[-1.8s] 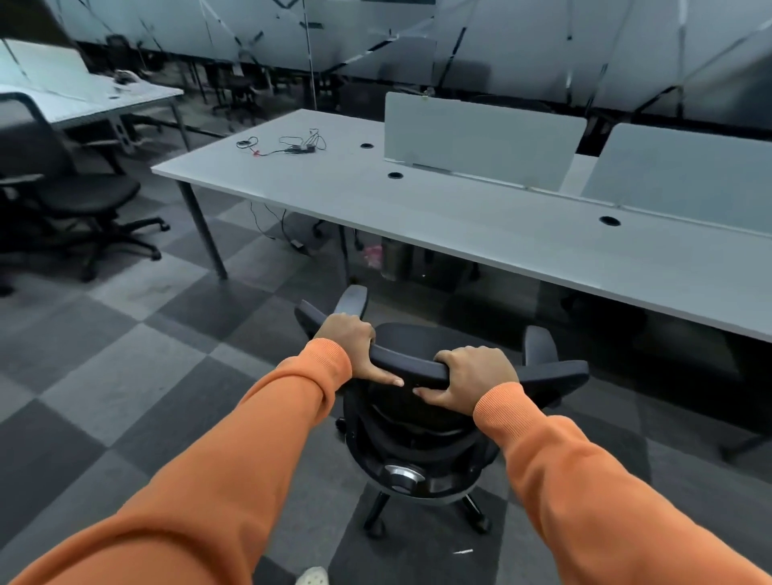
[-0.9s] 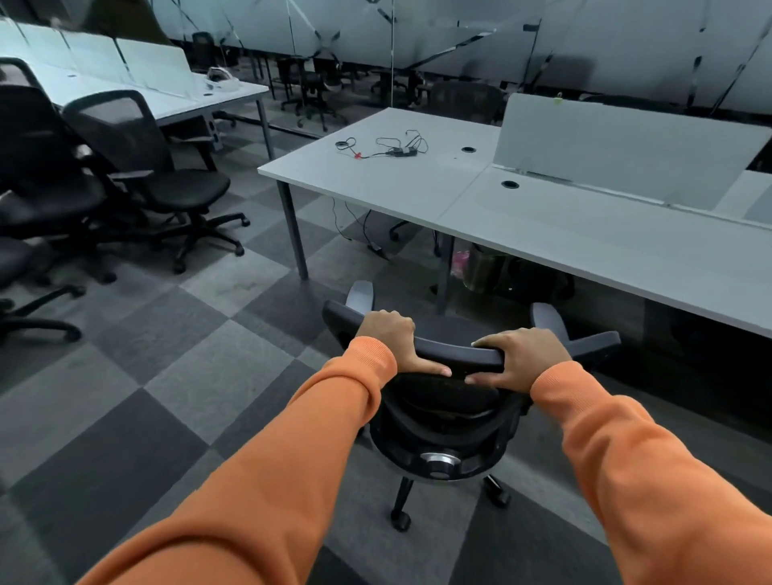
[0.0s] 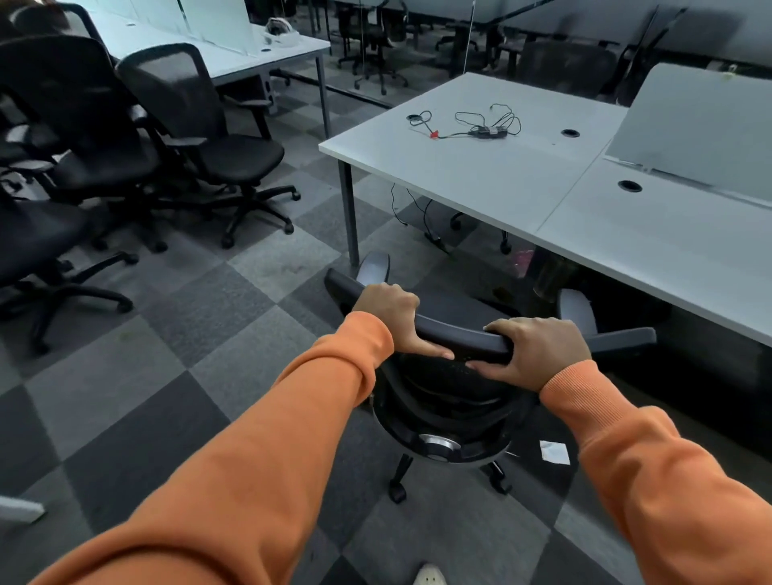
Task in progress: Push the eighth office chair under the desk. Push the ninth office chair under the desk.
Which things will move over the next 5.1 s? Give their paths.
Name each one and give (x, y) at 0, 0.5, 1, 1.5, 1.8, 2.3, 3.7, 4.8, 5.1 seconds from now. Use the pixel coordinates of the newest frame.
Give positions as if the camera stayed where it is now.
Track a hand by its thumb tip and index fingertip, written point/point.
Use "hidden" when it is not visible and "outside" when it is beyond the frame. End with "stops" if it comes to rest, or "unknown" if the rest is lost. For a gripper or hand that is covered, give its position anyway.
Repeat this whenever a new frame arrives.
black mesh office chair: (449, 380) (383, 290) (339, 237) (339, 197) (344, 178) (349, 158) hidden hidden hidden
left hand: (450, 351)/(399, 317) (383, 258)/(351, 243) (340, 210)/(328, 200) (340, 177)/(329, 165) (343, 153)/(337, 145) (349, 136)/(346, 130) (519, 504)/(592, 533) outside unknown
right hand: (464, 359)/(481, 327) (394, 272)/(415, 255) (349, 220)/(379, 213) (346, 183)/(373, 180) (349, 163)/(375, 162) (356, 146)/(383, 145) (513, 513)/(576, 560) outside unknown

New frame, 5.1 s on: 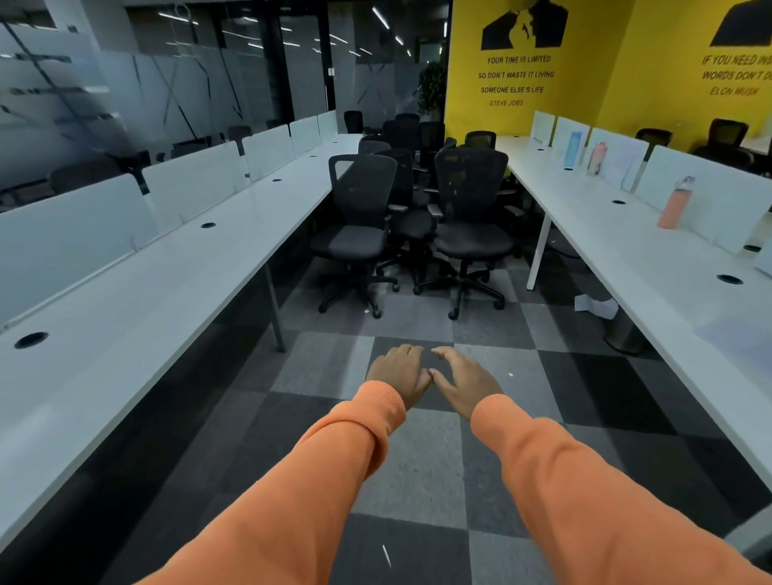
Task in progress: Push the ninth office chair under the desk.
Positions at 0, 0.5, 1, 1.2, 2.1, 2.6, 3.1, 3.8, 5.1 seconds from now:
left hand: (427, 368)/(419, 350) (427, 284)/(418, 277) (393, 238)/(389, 234) (391, 231)/(386, 227) (406, 200)/(402, 200) (393, 186)/(392, 187) (390, 178)/(387, 177) (393, 171)/(388, 169) unknown
right hand: (431, 370)/(435, 350) (430, 286)/(431, 277) (397, 242)/(400, 236) (393, 233)/(397, 228) (408, 199)/(409, 198) (394, 183)/(395, 182) (391, 177)/(392, 177) (395, 163)/(397, 161) unknown

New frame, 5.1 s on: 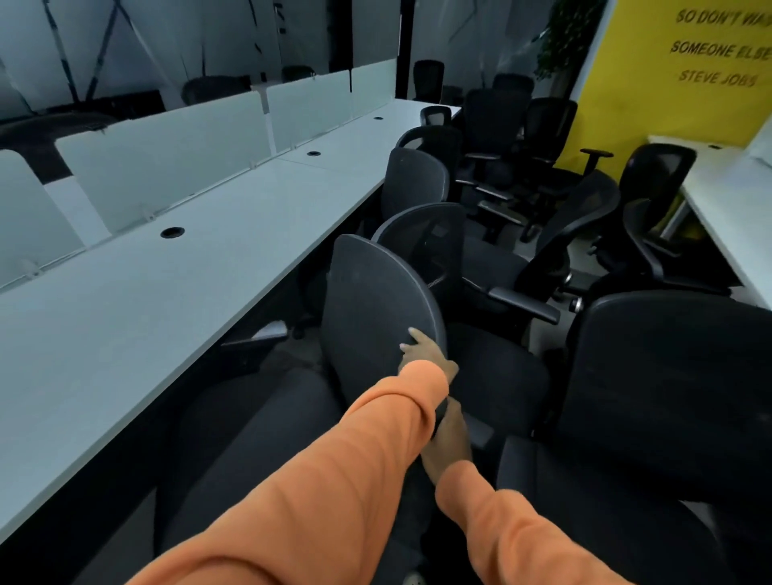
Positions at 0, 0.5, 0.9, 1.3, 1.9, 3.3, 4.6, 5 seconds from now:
black office chair missing an armrest pad: hidden hidden hidden (299, 456) (273, 548) outside hidden hidden

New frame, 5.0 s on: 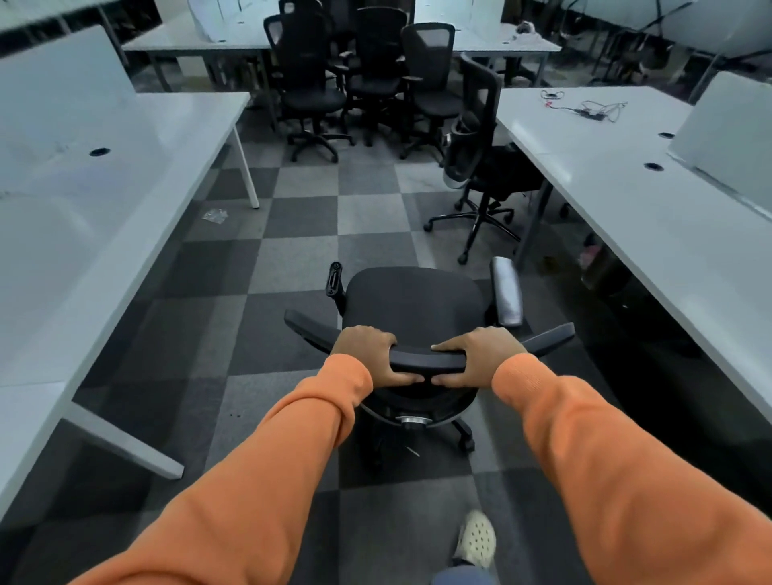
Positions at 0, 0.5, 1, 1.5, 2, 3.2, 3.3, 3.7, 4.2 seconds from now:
black office chair missing an armrest pad: (414, 345) (394, 261) (363, 213) (341, 181) (327, 158) (274, 135) (274, 134) (277, 136) (260, 134)
left hand: (424, 373)/(390, 345) (413, 254)/(382, 251) (381, 196)/(354, 198) (359, 159)/(333, 162) (348, 131)/(325, 138) (295, 98)/(280, 106) (298, 97)/(283, 105) (301, 93)/(288, 104) (279, 89)/(266, 99)
right hand: (430, 374)/(431, 339) (413, 255)/(411, 238) (384, 194)/(380, 183) (361, 156)/(358, 150) (348, 131)/(341, 129) (295, 101)/(284, 100) (297, 99)/(285, 98) (300, 94)/(288, 95) (278, 91)/(267, 92)

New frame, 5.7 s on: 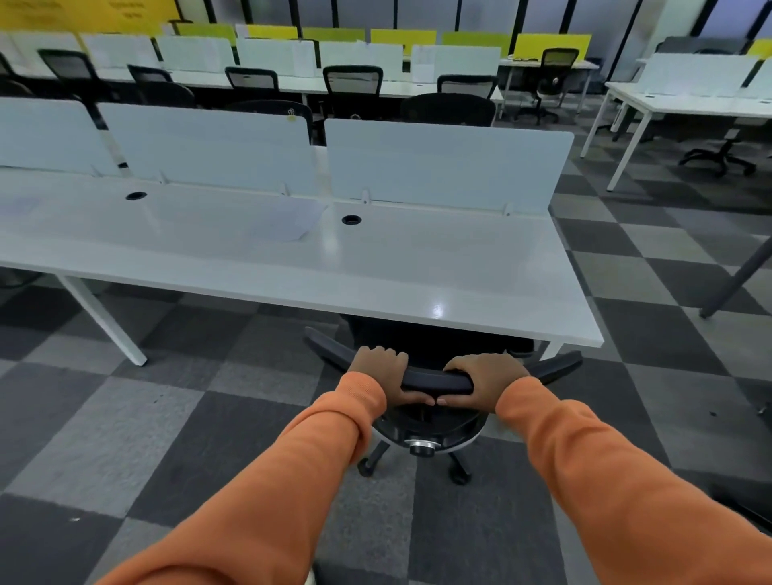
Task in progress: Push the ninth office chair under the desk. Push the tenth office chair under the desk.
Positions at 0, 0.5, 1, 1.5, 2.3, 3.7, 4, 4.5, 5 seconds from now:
black office chair missing an armrest pad: (425, 386) (394, 402) (394, 402) hidden hidden hidden hidden hidden hidden
left hand: (432, 399)/(393, 369) (404, 378)/(381, 350) (217, 357)/(209, 342) outside outside outside outside outside outside
right hand: (437, 400)/(444, 373) (408, 369)/(411, 351) (225, 358)/(229, 336) outside outside outside outside outside outside

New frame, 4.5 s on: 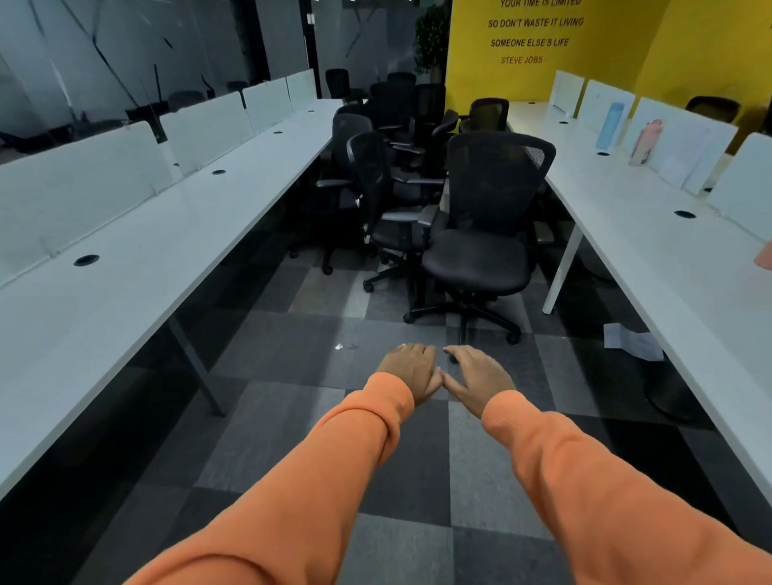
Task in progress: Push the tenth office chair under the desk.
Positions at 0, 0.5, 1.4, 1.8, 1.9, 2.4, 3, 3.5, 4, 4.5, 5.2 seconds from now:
black mesh office chair: (485, 232) (485, 232) (485, 232) (485, 232) (485, 232) (485, 232) (485, 232) (474, 220) (486, 212) (505, 215) (513, 234)
left hand: (437, 364)/(427, 349) (435, 282)/(429, 277) (492, 215)/(486, 215) (527, 201)/(522, 201) (532, 199)/(526, 199) (540, 180)/(533, 181) (537, 155)/(533, 147) (547, 158)/(542, 150) (562, 156)/(554, 148) (587, 164)/(569, 153) (582, 187)/(573, 186)
right hand: (440, 367)/(447, 346) (447, 283)/(454, 272) (494, 217)/(500, 211) (528, 204)/(529, 198) (533, 201)/(534, 195) (542, 180)/(543, 174) (547, 151)/(547, 148) (544, 151)/(547, 152) (564, 157)/(570, 157) (582, 171)/(586, 172) (576, 195)/(580, 196)

